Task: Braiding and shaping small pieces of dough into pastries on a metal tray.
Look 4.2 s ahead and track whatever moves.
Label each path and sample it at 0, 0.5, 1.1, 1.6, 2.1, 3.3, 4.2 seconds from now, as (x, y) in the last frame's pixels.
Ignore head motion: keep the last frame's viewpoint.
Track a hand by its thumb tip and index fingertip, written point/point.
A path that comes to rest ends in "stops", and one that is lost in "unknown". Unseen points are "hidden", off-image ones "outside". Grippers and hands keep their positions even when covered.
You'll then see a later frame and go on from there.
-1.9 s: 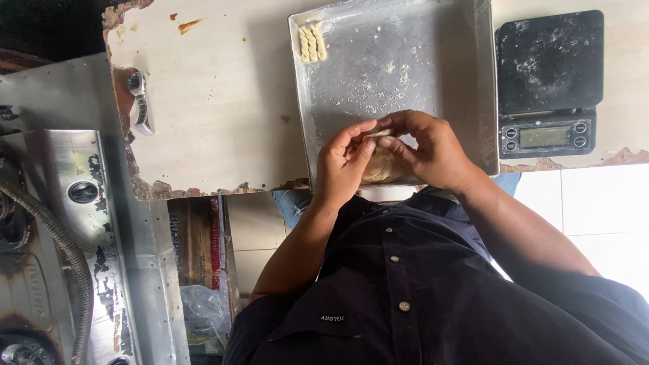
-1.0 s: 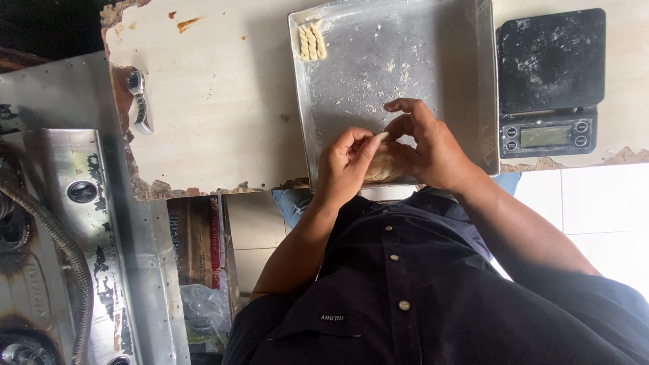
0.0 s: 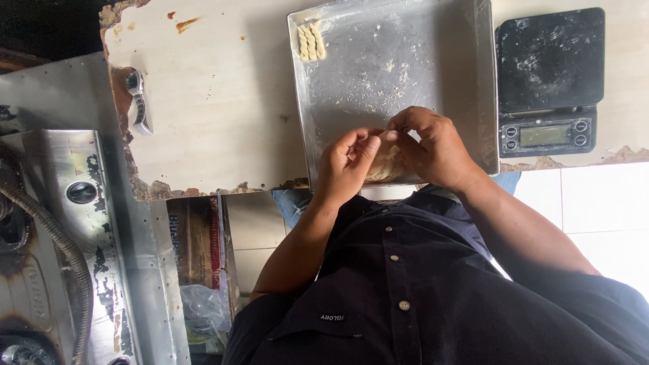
left hand: (378, 140)/(379, 137) (374, 139)/(374, 129) (374, 139)/(374, 129) (370, 141)/(366, 130) (367, 143)/(368, 132) (373, 140)/(371, 137) (370, 139)/(368, 137)
right hand: (389, 133)/(390, 130) (379, 139)/(384, 130) (388, 140)/(385, 137) (383, 146)/(389, 127) (381, 145)/(387, 131) (380, 140)/(383, 134) (379, 138)/(382, 133)

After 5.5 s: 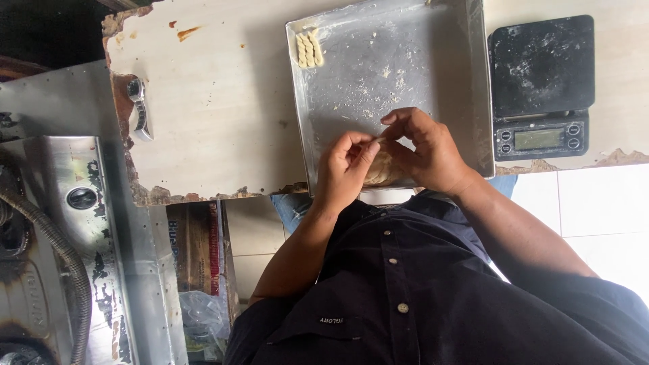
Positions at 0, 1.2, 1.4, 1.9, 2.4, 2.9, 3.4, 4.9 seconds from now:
right hand: (385, 145)/(387, 126) (380, 139)/(385, 112) (386, 142)/(389, 119) (382, 142)/(381, 134) (377, 142)/(382, 137) (380, 149)/(380, 140) (381, 153)/(384, 143) (380, 148)/(385, 139)

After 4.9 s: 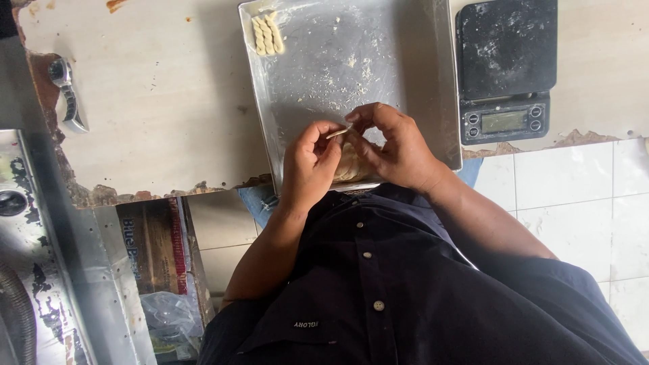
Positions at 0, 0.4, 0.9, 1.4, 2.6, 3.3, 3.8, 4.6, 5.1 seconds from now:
left hand: (337, 137)/(343, 129) (335, 134)/(335, 125) (333, 132)/(334, 127) (336, 133)/(336, 125) (338, 134)/(338, 124) (338, 134)/(334, 126) (345, 138)/(342, 127) (343, 138)/(336, 117) (342, 134)/(338, 118)
right hand: (348, 137)/(354, 127) (349, 140)/(357, 126) (349, 140)/(348, 126) (348, 137)/(348, 128) (348, 139)/(348, 132) (346, 138)/(372, 143) (345, 143)/(354, 128) (346, 133)/(348, 127) (353, 128)/(355, 125)

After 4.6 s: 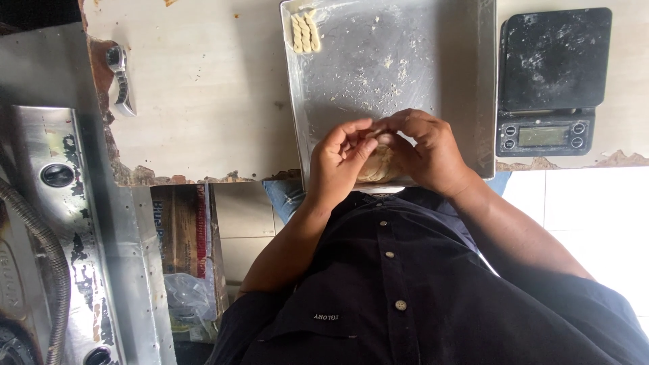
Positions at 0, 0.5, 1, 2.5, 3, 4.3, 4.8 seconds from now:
left hand: (373, 140)/(368, 120) (372, 137)/(369, 120) (371, 134)/(369, 122) (371, 136)/(371, 127) (373, 139)/(371, 126) (384, 142)/(388, 129) (381, 139)/(387, 125)
right hand: (376, 136)/(378, 130) (383, 131)/(386, 129) (384, 125)/(384, 127) (381, 133)/(388, 128) (382, 133)/(388, 127) unknown

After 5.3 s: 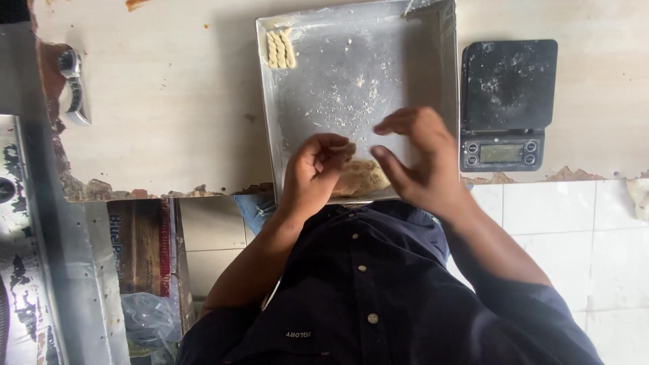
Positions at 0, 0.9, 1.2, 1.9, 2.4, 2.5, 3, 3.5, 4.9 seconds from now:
left hand: (345, 154)/(347, 142) (347, 161)/(341, 131) (343, 152)/(339, 125) (344, 147)/(345, 135) (344, 146)/(345, 136) (342, 146)/(343, 136) (342, 153)/(342, 138) (348, 159)/(345, 130) (345, 152)/(343, 139)
right hand: (374, 148)/(382, 135) (353, 149)/(358, 148) (352, 144)/(358, 138) (348, 149)/(356, 134) (356, 153)/(355, 149) (355, 151)/(358, 143) (354, 151)/(358, 137) (350, 153)/(356, 146) (357, 151)/(360, 146)

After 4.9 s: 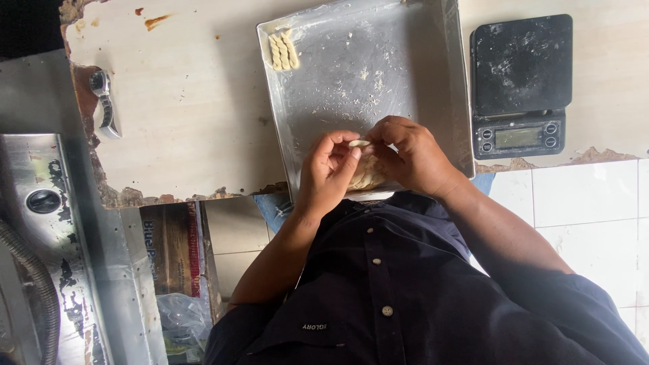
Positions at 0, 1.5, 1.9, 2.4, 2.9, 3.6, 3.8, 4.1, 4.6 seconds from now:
right hand: (369, 147)/(371, 142) (364, 147)/(369, 141) (367, 147)/(370, 132) (369, 149)/(373, 109) (365, 154)/(370, 105) (371, 148)/(366, 112) (366, 152)/(364, 124) (367, 147)/(365, 130) (366, 148)/(370, 139)

